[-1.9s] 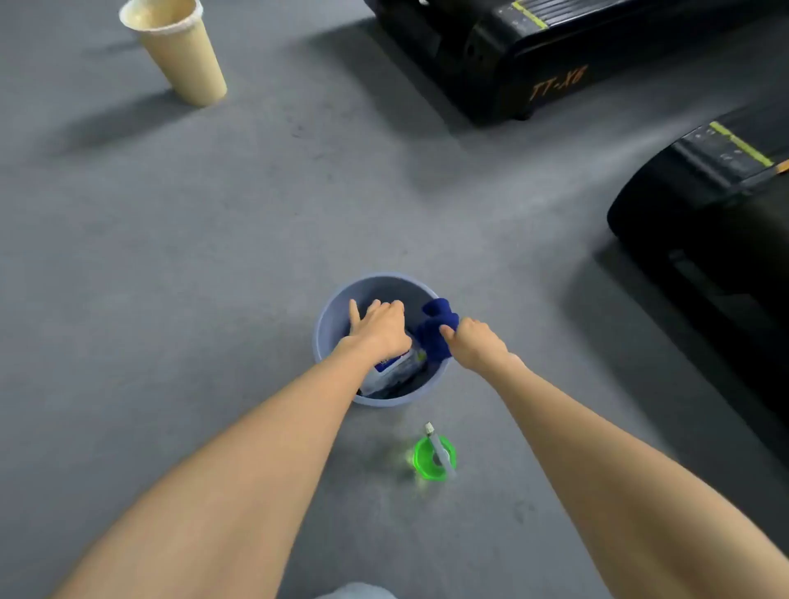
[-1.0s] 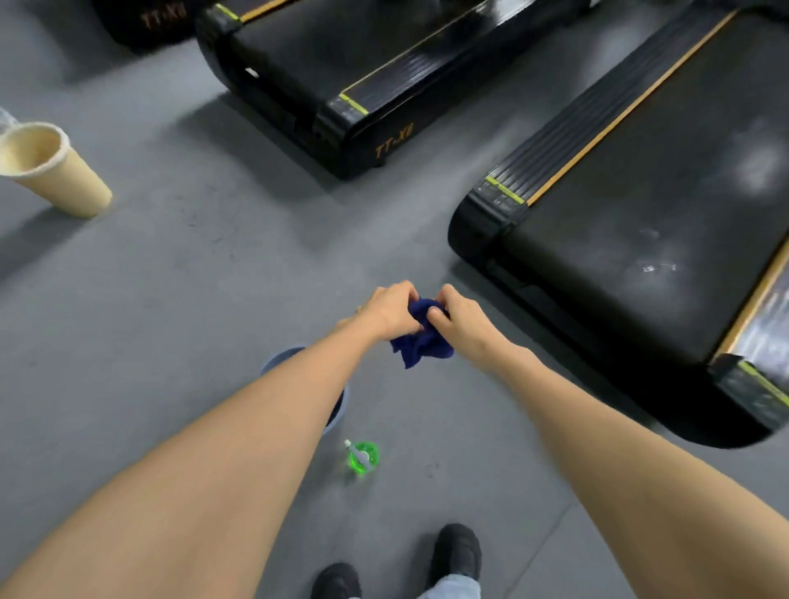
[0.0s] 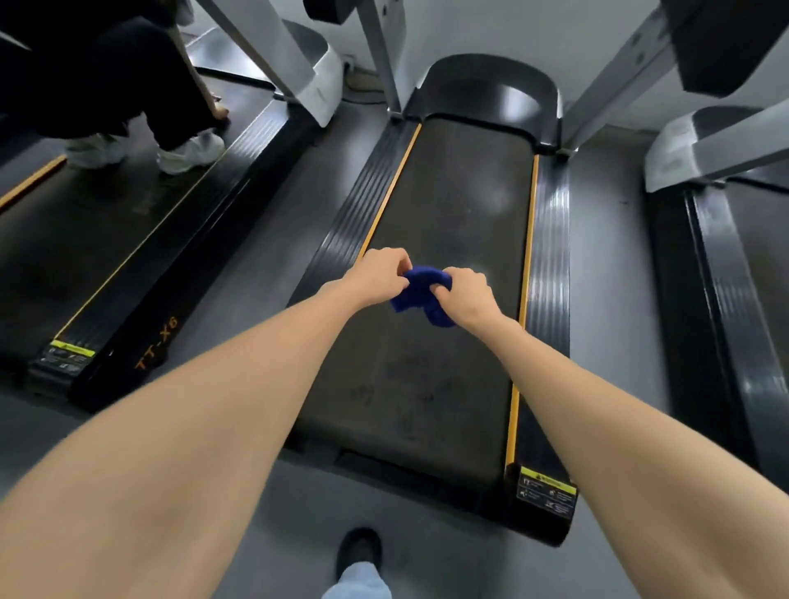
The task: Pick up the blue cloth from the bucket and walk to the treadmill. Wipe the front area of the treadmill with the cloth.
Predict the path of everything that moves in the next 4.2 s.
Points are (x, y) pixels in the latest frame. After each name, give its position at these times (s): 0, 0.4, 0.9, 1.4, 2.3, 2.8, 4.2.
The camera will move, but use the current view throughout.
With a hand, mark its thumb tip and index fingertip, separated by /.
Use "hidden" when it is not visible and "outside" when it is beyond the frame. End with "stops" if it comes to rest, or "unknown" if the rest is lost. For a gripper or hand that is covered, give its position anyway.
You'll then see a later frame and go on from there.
blue cloth: (424, 293) (460, 234) (493, 152) (504, 51) (478, 75) (474, 109) (471, 121)
left hand: (404, 279)/(409, 272) (445, 235)/(446, 220) (474, 133)/(477, 118) (500, 35)/(509, 35) (480, 67)/(477, 65) (473, 106)/(473, 105) (430, 124)/(431, 124)
right hand: (436, 282)/(432, 283) (471, 226)/(468, 232) (508, 143)/(502, 148) (509, 32)/(501, 43) (488, 70)/(481, 73) (476, 98)/(474, 104) (466, 128)/(472, 123)

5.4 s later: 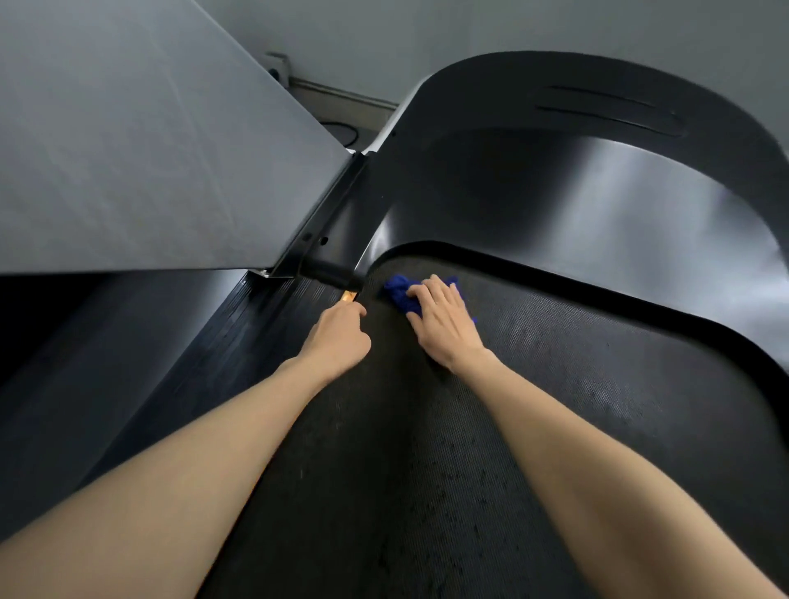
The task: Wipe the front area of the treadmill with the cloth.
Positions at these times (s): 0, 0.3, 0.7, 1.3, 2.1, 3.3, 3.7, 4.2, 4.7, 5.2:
blue cloth: (417, 294) (534, 302) (452, 298) (492, 308) (673, 363) (582, 427) (611, 407) (606, 370) (609, 359) (638, 415)
left hand: (351, 333)/(365, 304) (371, 330)/(383, 300) (375, 327)/(385, 301) (419, 339)/(430, 319) (493, 360)/(501, 344) (514, 401)/(530, 385) (529, 380)/(543, 365) (504, 365)/(518, 358) (507, 363)/(524, 360) (500, 387)/(511, 380)
right hand: (411, 312)/(411, 291) (530, 322)/(524, 277) (432, 317)/(433, 272) (502, 341)/(485, 299) (690, 391)/(698, 341) (599, 441)/(586, 406) (652, 429)/(611, 382) (635, 411)/(607, 367) (633, 403)/(608, 351) (665, 479)/(636, 407)

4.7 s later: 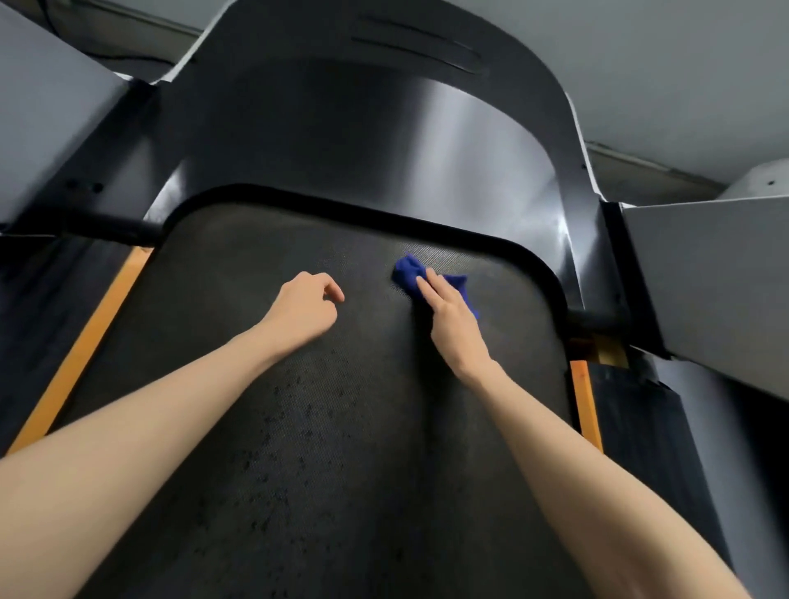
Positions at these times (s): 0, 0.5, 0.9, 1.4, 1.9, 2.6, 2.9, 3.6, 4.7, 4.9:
blue cloth: (427, 283) (451, 327) (425, 336) (381, 319) (338, 291) (281, 264) (194, 289) (248, 250) (237, 226) (210, 232)
left hand: (319, 297)/(341, 293) (315, 321)/(330, 314) (279, 322)/(301, 313) (242, 328)/(263, 325) (192, 325)/(224, 331) (113, 347)/(151, 356) (89, 347)/(125, 347) (74, 364)/(102, 352) (83, 349)/(115, 340) (81, 351)/(110, 340)
right hand: (448, 318)/(426, 276) (473, 375)/(449, 321) (427, 372)/(422, 323) (379, 355)/(373, 310) (339, 328)/(323, 281) (299, 284)/(278, 246) (220, 307)/(167, 272) (250, 270)/(235, 229) (242, 240)/(242, 218) (231, 241)/(220, 216)

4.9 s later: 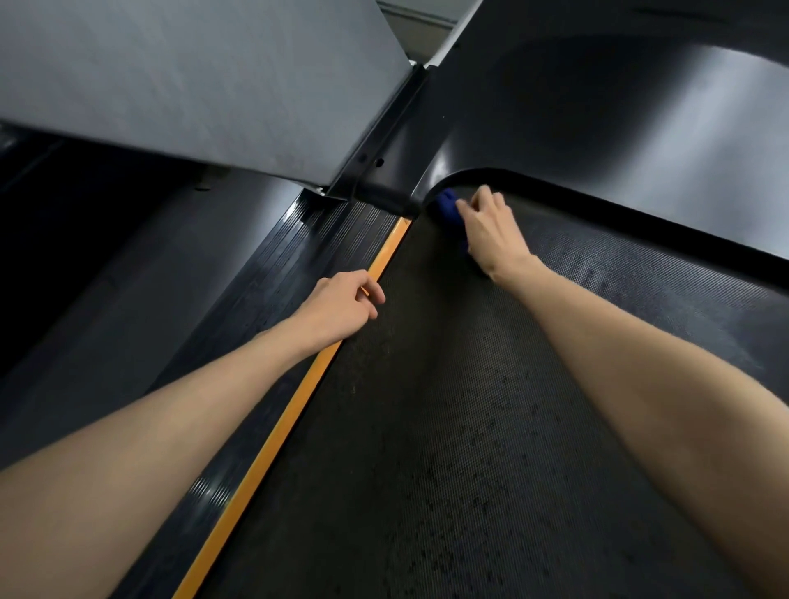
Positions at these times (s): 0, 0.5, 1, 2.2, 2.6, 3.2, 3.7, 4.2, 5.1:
blue cloth: (456, 212) (471, 219) (481, 220) (474, 222) (495, 217) (491, 235) (500, 240) (465, 226) (447, 229)
left hand: (366, 302)/(386, 298) (361, 300)/(379, 295) (353, 298)/(371, 294) (352, 291)/(373, 299) (374, 284)/(397, 295) (371, 274)/(395, 281) (377, 289)/(399, 291) (358, 281)/(380, 280) (345, 295)/(366, 290)
right hand: (474, 224)/(467, 199) (475, 225)/(480, 190) (489, 211)/(500, 197) (475, 211)/(481, 199) (505, 206)/(506, 187) (499, 211)/(507, 200) (501, 221)/(526, 213) (469, 211)/(468, 201) (449, 201)/(447, 199)

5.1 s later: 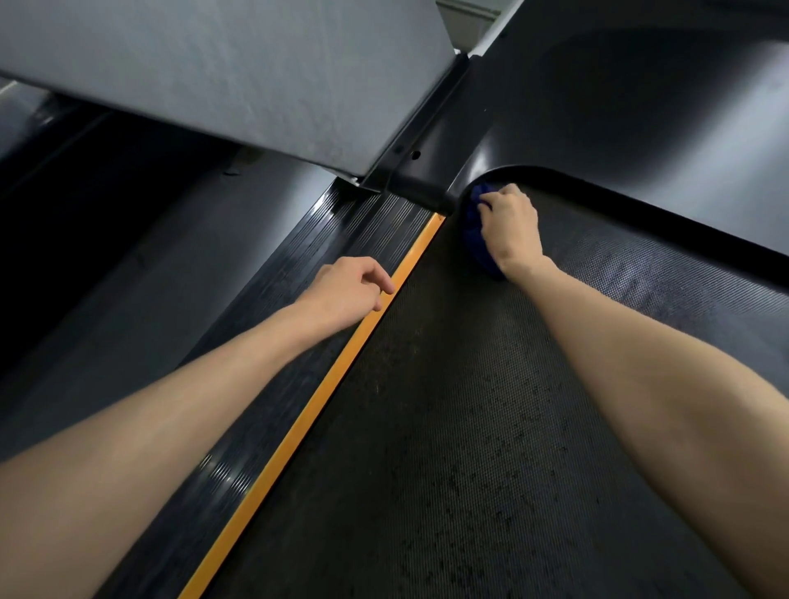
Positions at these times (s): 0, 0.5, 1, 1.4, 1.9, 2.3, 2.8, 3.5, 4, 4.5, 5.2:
blue cloth: (482, 227) (466, 249) (432, 304) (399, 328) (432, 297) (437, 324) (395, 344) (459, 355) (651, 337) (489, 359) (537, 360)
left hand: (376, 290)/(397, 286) (374, 289)/(395, 283) (369, 310)/(393, 301) (344, 342)/(367, 335) (345, 330)/(368, 323) (360, 335)/(383, 324) (367, 327)/(389, 318) (420, 335)/(443, 329) (448, 336)/(468, 327) (454, 337)/(471, 338) (451, 352)/(477, 350)
right hand: (486, 199)/(483, 197) (473, 229)/(464, 223) (440, 306)/(427, 290) (396, 353)/(393, 334) (433, 319)/(435, 301) (457, 333)/(455, 328) (397, 361)/(401, 352) (457, 370)/(470, 358) (646, 366)/(640, 327) (478, 393)/(460, 354) (540, 388)/(522, 365)

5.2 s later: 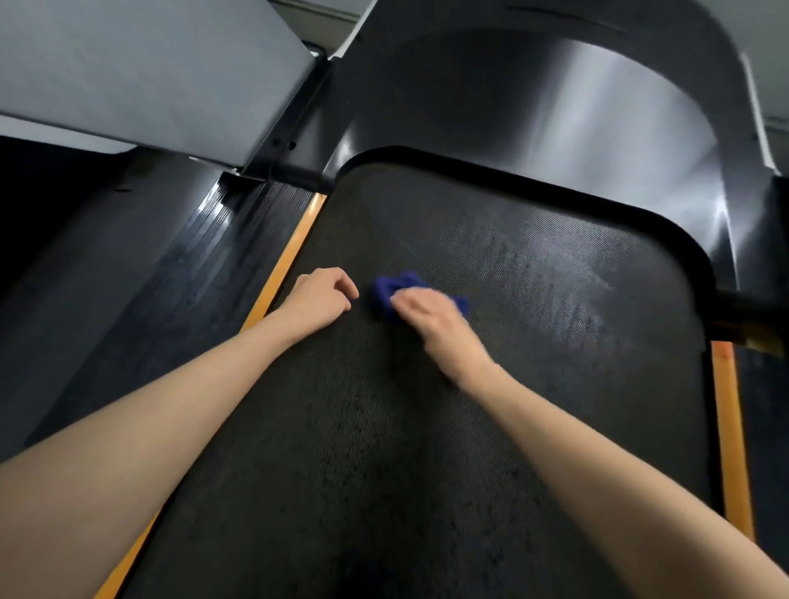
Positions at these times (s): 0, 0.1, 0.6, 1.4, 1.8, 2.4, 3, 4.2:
blue cloth: (411, 296) (488, 281) (481, 301) (570, 335) (595, 357) (629, 386) (663, 415) (533, 390)
left hand: (337, 299)/(358, 294) (340, 301)/(361, 298) (332, 306)/(350, 303) (385, 300)/(406, 299) (409, 309)/(423, 308) (406, 321)/(424, 320) (416, 306)/(436, 307) (428, 321)/(448, 327)
right hand: (414, 316)/(403, 304) (486, 300)/(476, 278) (485, 326)/(471, 295) (547, 334)/(557, 330) (593, 388)/(587, 348) (627, 423)/(628, 384) (639, 424)/(647, 393) (532, 415)/(522, 379)

